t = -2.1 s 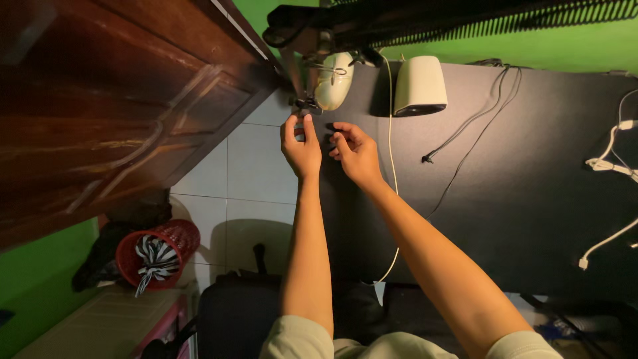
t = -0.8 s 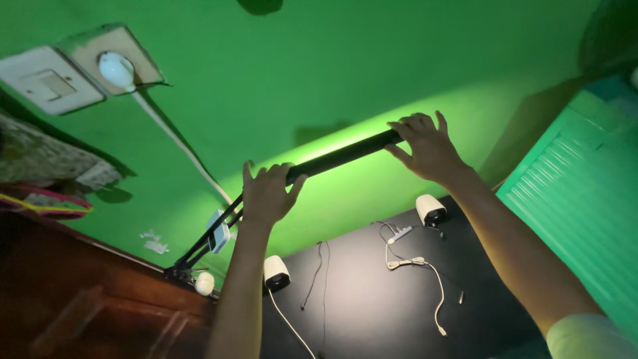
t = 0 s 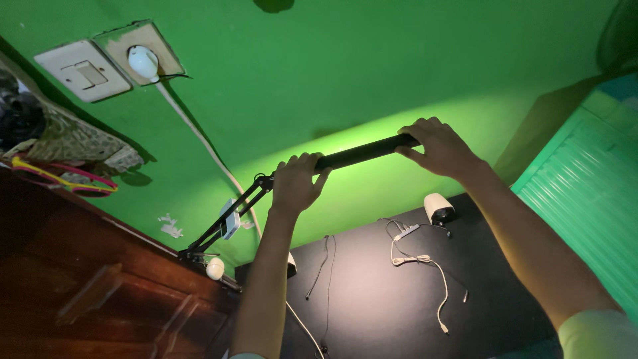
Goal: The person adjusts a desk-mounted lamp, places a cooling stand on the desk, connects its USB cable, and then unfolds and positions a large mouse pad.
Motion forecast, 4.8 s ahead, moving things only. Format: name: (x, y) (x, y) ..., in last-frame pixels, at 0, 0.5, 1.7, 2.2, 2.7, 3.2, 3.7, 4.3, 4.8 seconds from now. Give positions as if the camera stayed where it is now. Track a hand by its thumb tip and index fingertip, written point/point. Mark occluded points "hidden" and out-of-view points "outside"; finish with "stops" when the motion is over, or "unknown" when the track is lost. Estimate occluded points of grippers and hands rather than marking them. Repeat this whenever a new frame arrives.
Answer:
black swing-arm LED desk lamp: (359, 154) (354, 150) (350, 143) (379, 189) outside outside outside outside outside
left hand: (329, 169)/(319, 159) (304, 175)/(300, 161) (298, 173)/(286, 156) (310, 238)/(293, 224) outside outside outside outside outside
right hand: (399, 152)/(403, 137) (407, 147)/(405, 129) (410, 142)/(408, 122) (454, 202)/(455, 180) outside outside outside outside outside

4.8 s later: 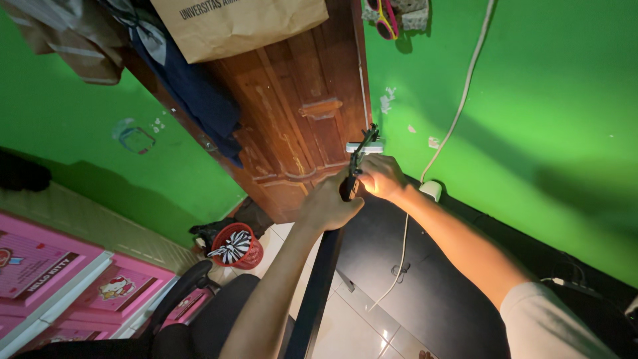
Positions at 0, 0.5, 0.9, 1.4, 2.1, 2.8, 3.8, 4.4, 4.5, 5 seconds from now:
black swing-arm LED desk lamp: (322, 272) (322, 265) (323, 265) (335, 269) (335, 269) (351, 243) (286, 211) (320, 205) stops
left hand: (357, 201)/(356, 170) (363, 191)/(358, 160) (360, 191)/(352, 179) (363, 192)/(355, 180) (359, 188)/(351, 177) (361, 191)/(363, 180) (358, 196)/(356, 186) (401, 160)/(388, 153) stops
right hand: (354, 174)/(363, 171) (362, 161)/(364, 169) (357, 164)/(362, 168) (362, 164)/(366, 176) (360, 154)/(362, 180) (398, 186)/(398, 204) (387, 129)/(393, 125) (384, 149)/(391, 141) (384, 150)/(392, 143) (383, 147)/(393, 147)

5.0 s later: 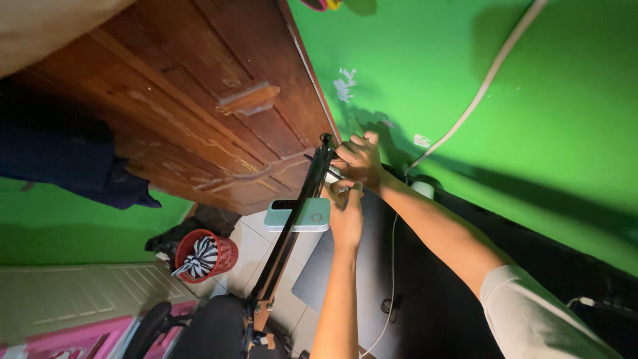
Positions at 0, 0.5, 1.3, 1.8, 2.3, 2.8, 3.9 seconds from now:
black swing-arm LED desk lamp: (261, 299) outside (355, 351) (556, 302) outside outside outside
left hand: (358, 184)/(338, 173) (297, 266)/(308, 255) outside/(350, 350) (563, 333)/(542, 280) (603, 266)/(604, 239) (582, 102)/(592, 50) (599, 73)/(605, 16)
right hand: (329, 160)/(342, 157) (362, 169)/(368, 161) outside outside outside outside outside

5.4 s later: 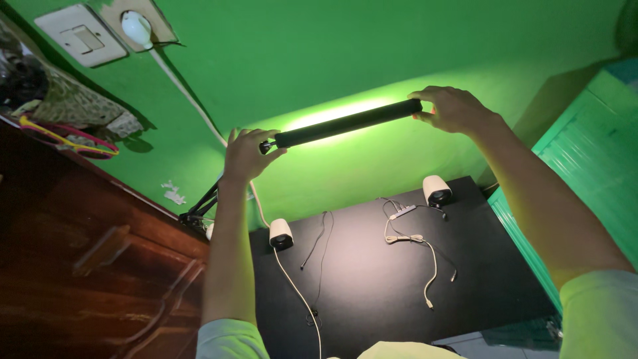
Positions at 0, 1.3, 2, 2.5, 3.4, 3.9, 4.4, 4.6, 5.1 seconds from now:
black swing-arm LED desk lamp: (348, 124) (345, 122) (337, 128) (332, 126) (321, 143) hidden hidden hidden hidden
left hand: (287, 151)/(276, 132) (284, 152)/(274, 132) (284, 156)/(285, 159) (277, 152)/(277, 155) (338, 277)/(346, 269) (436, 331)/(456, 336) outside outside outside
right hand: (413, 119)/(412, 98) (409, 118)/(409, 102) (407, 101)/(407, 96) (401, 99)/(398, 92) (447, 246)/(415, 243) outside outside outside unknown

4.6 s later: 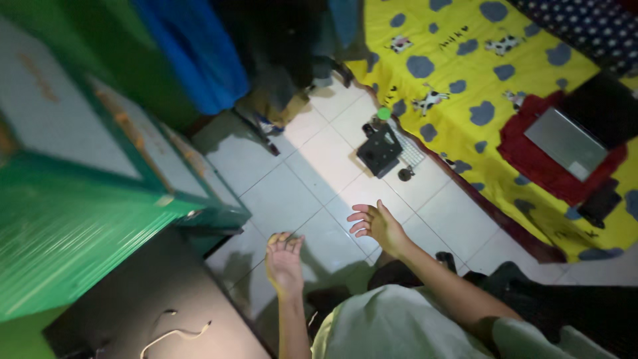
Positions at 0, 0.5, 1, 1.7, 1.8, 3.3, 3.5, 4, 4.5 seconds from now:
black laptop cooling stand: (380, 151) (380, 151) (380, 151) (374, 150) (374, 150) (334, 193) (317, 208) (259, 278) (221, 326)
left hand: (266, 248)/(278, 236) (356, 163)/(360, 159) (382, 172)/(387, 174) (354, 155)/(361, 157) (354, 154)/(362, 156) (322, 227)/(336, 217) (307, 256)/(321, 243) outside/(265, 338) outside
right hand: (380, 200)/(354, 209) (444, 134)/(418, 142) (437, 120)/(426, 135) (376, 120)/(376, 122) (377, 120)/(377, 123) (330, 144)/(341, 147) (305, 160)/(320, 163) (214, 245)/(226, 249) (149, 340)/(160, 330)

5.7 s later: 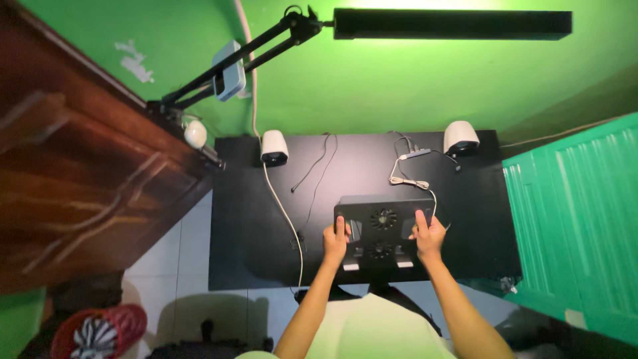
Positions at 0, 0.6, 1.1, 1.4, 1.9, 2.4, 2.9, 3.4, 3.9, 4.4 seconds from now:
black laptop cooling stand: (383, 234) (379, 225) (379, 222) (376, 217) (387, 207) (390, 202) (412, 210) (422, 210) (414, 203) (410, 201)
black USB cable: (314, 164) (314, 164) (314, 164) (314, 164) (328, 169) (330, 165) (343, 165) (354, 158) (360, 153) (361, 164)
left hand: (341, 216)/(350, 233) (337, 206)/(346, 219) (304, 217)/(309, 218) (292, 214)/(290, 212) (299, 190)/(298, 181) (308, 189)/(307, 183) (330, 181)/(328, 175) (349, 165)/(346, 159) (361, 158)/(360, 150) (383, 163)/(383, 160)
right hand: (418, 211)/(416, 218) (411, 203)/(410, 210) (410, 202)/(421, 199) (372, 218)/(383, 208) (339, 222)/(355, 206) (347, 212)/(358, 211) (393, 218)/(399, 223) (433, 216)/(432, 224) (441, 204)/(437, 217) (432, 194)/(431, 207)

